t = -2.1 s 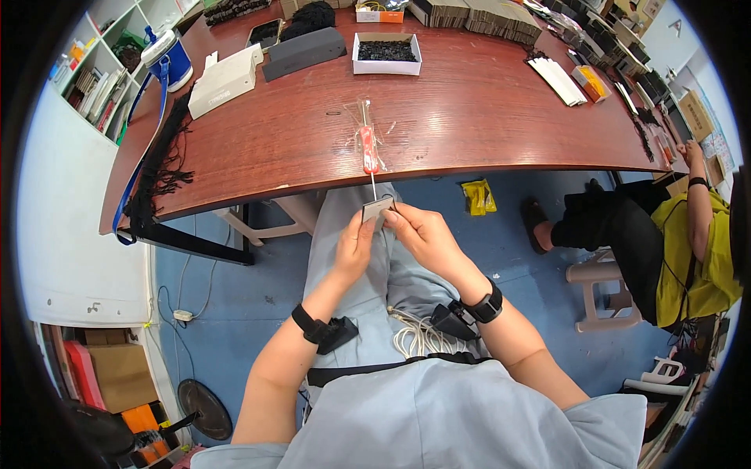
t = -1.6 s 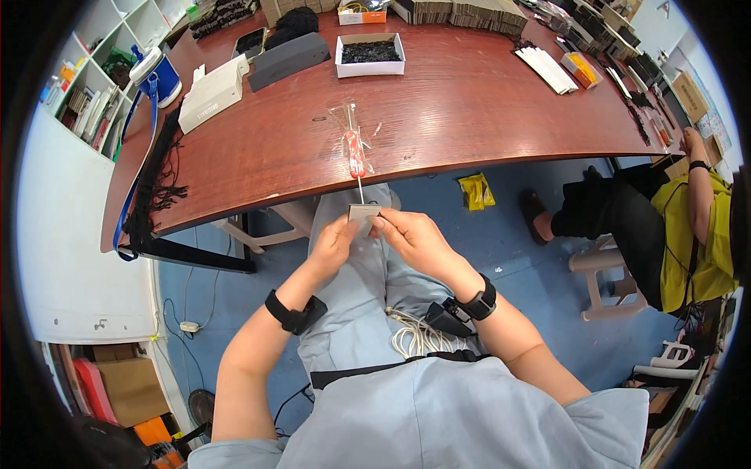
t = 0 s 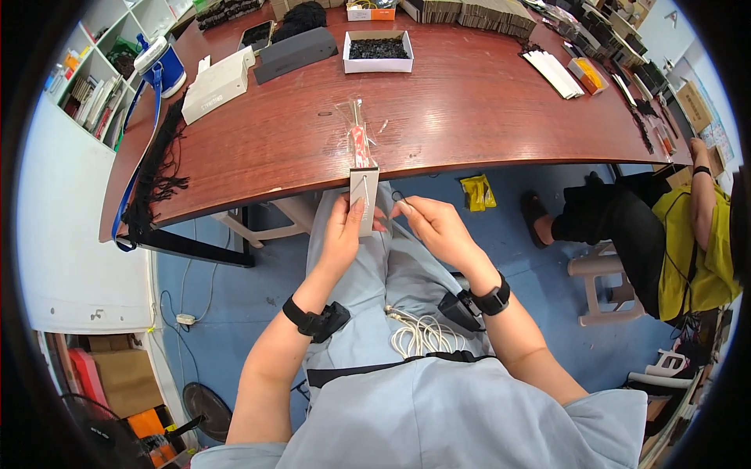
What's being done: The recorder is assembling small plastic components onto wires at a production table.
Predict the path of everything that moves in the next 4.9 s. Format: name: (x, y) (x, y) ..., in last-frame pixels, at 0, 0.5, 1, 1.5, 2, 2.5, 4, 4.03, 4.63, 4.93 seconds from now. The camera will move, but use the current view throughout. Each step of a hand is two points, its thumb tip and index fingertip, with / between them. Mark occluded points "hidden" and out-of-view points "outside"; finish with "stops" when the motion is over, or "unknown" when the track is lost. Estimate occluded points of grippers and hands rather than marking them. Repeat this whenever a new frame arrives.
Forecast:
white and dark paper tag pair: (364, 199) (364, 201) (369, 237) (367, 253) (386, 270) (379, 302) (485, 79) (491, 75) (559, 72) (561, 73)
black cord loop: (397, 197) (379, 198) (387, 225) (391, 236) (397, 242) (436, 227) (450, 42) (459, 41) (530, 50) (533, 49)
left hand: (357, 200)/(373, 200) (365, 211)/(374, 201) (359, 249)/(370, 236) (362, 261)/(373, 249) (384, 288)/(393, 281) (374, 316)/(383, 315) (335, 274)/(353, 273) (333, 274)/(351, 274) (252, 201)/(255, 191) (172, 156)/(168, 153)
right hand: (401, 211)/(397, 215) (390, 207)/(384, 207) (388, 203)/(374, 211) (402, 199)/(392, 206) (430, 254)/(410, 200) (477, 178)/(480, 170) (514, 93)/(507, 98) (517, 89)/(510, 93) (564, 85)/(575, 69) (533, 107)/(539, 83)

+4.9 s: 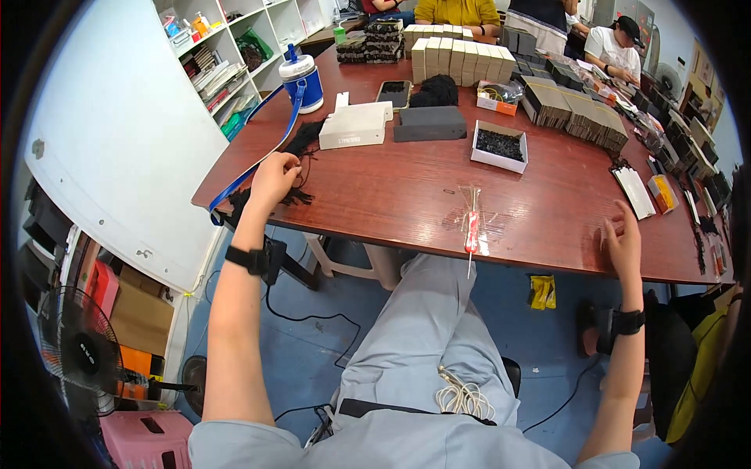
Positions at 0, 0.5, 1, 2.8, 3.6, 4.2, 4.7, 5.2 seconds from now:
black cord: (305, 170) (316, 183) (301, 171) (427, 199) (389, 214) (397, 222) (403, 218) (403, 217)
left hand: (297, 169)/(293, 164) (367, 195)/(359, 191) (347, 173)/(334, 171) (427, 198)/(422, 204) (456, 191)/(451, 195) (461, 201)/(457, 202) (471, 203)/(467, 204) (473, 209)/(467, 211)
right hand: (609, 223)/(618, 201) (602, 229)/(609, 211) (602, 230)/(607, 216) (460, 183)/(459, 187) (488, 185)/(491, 182) (487, 197)/(485, 185) (491, 203)/(505, 196) (488, 210)/(501, 200)

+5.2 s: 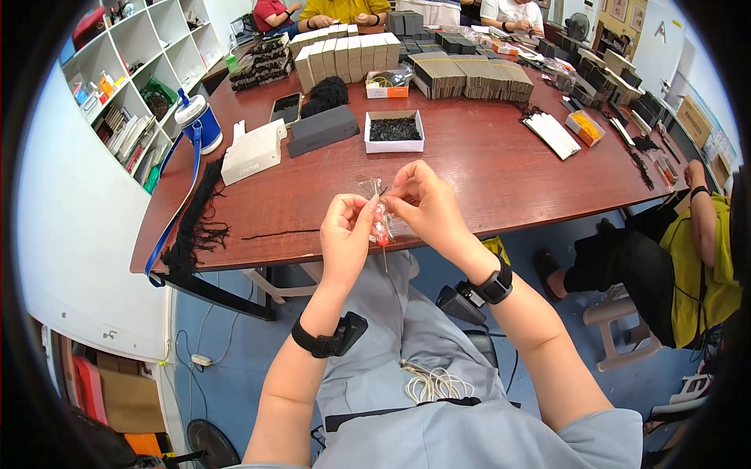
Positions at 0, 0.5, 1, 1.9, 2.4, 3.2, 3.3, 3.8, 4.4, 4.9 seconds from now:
black cord: (307, 231) (308, 231) (305, 234) (290, 278) (310, 280) (364, 282) (368, 282) (366, 273) (369, 282) (370, 281)
small black plastic fastener: (383, 196) (380, 199) (376, 207) (249, 272) (299, 263) (352, 271) (360, 270) hidden hidden hidden
left hand: (374, 202)/(369, 206) (370, 207)/(363, 209) (367, 209)/(367, 208) (249, 276)/(259, 277) (287, 264)/(302, 267) (336, 263)/(350, 265) (344, 264)/(357, 266) (349, 259)/(356, 262) (358, 267)/(363, 276) (359, 269)/(364, 275)
right hand: (390, 198)/(400, 185) (391, 198)/(401, 184) (378, 216)/(388, 199) (286, 245)/(298, 242) (331, 293)/(341, 288) (389, 280)/(384, 267) (387, 280)/(382, 262) (382, 267)/(376, 252) (384, 264)/(381, 258) (385, 259)/(386, 257)

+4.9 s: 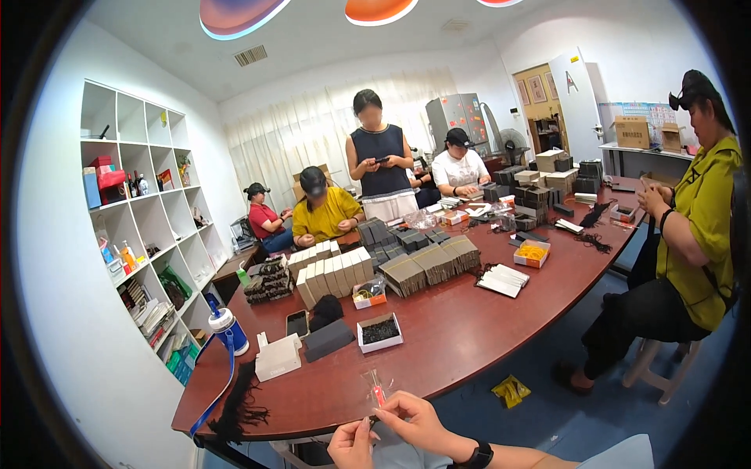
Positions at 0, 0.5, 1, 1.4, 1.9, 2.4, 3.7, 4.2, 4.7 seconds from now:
black cord: (373, 428) (381, 420) (386, 411) (391, 413) (390, 426) (391, 423) (384, 408) (354, 388) (347, 387)
left hand: (364, 422)/(369, 426) (382, 425)/(380, 422) (389, 418)/(389, 415) (392, 417)/(395, 400) (396, 432)/(399, 427) (388, 426)/(394, 423) (377, 419)/(379, 415) (345, 395)/(348, 391) (340, 392)/(344, 389)
right hand: (380, 414)/(381, 413) (384, 408)/(385, 409) (400, 394)/(396, 400) (396, 408)/(392, 404) (394, 421)/(388, 424) (393, 416)/(388, 417) (392, 376)/(376, 393) (396, 345)/(392, 350) (396, 346)/(390, 354)

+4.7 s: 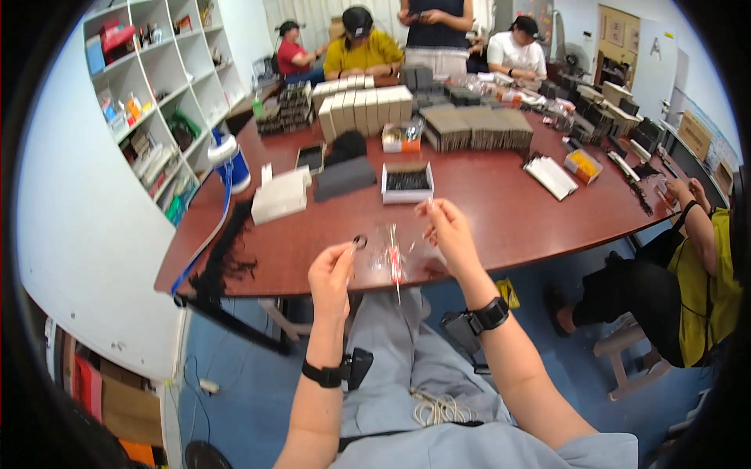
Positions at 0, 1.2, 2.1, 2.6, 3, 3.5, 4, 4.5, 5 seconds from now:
black cord: (359, 242) (389, 261) (400, 266) (401, 267) (408, 277) (411, 280) (417, 294) (419, 296) (417, 289)
left hand: (349, 247)/(354, 244) (376, 267)/(379, 262) (387, 270)/(391, 263) (388, 281)/(388, 270) (396, 293)/(398, 279) (401, 301)/(405, 284) (407, 308)/(412, 296) stops
right hand: (431, 203)/(420, 210) (403, 255)/(392, 251) (413, 267)/(403, 259) (424, 264)/(413, 258) (415, 290)/(408, 264) (420, 289)/(411, 273) (436, 283)/(425, 275) (432, 293)/(423, 287) (436, 281)/(428, 279)

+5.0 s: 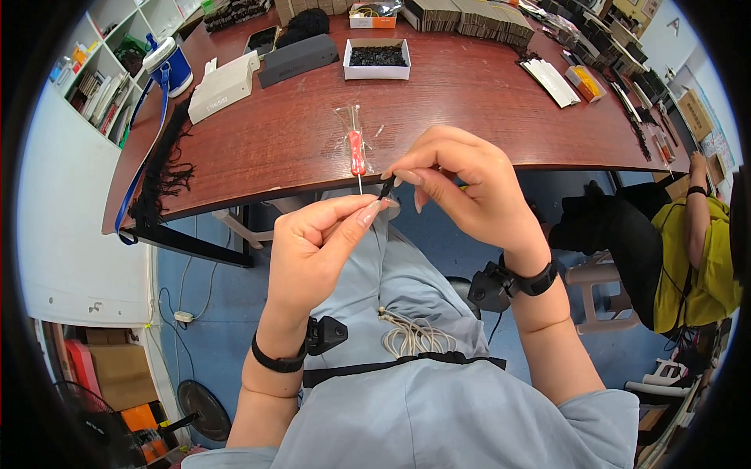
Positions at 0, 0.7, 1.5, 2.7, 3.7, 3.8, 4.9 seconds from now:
black cord: (387, 188) (394, 241) (400, 290) (416, 236) (428, 235) (426, 235) (431, 239)
white paper tag: hidden hidden hidden (228, 93) (297, 70) (299, 69) (271, 79)
left hand: (370, 215)/(380, 201) (375, 239)/(383, 229) (383, 290)/(374, 301) (224, 106)/(220, 96) (288, 77)/(293, 61) (290, 77)/(297, 60) (262, 90)/(257, 74)
right hand: (415, 177)/(404, 172) (388, 255)/(372, 228) (437, 296)/(434, 289) (429, 242)/(412, 256) (433, 249)/(416, 258) stops

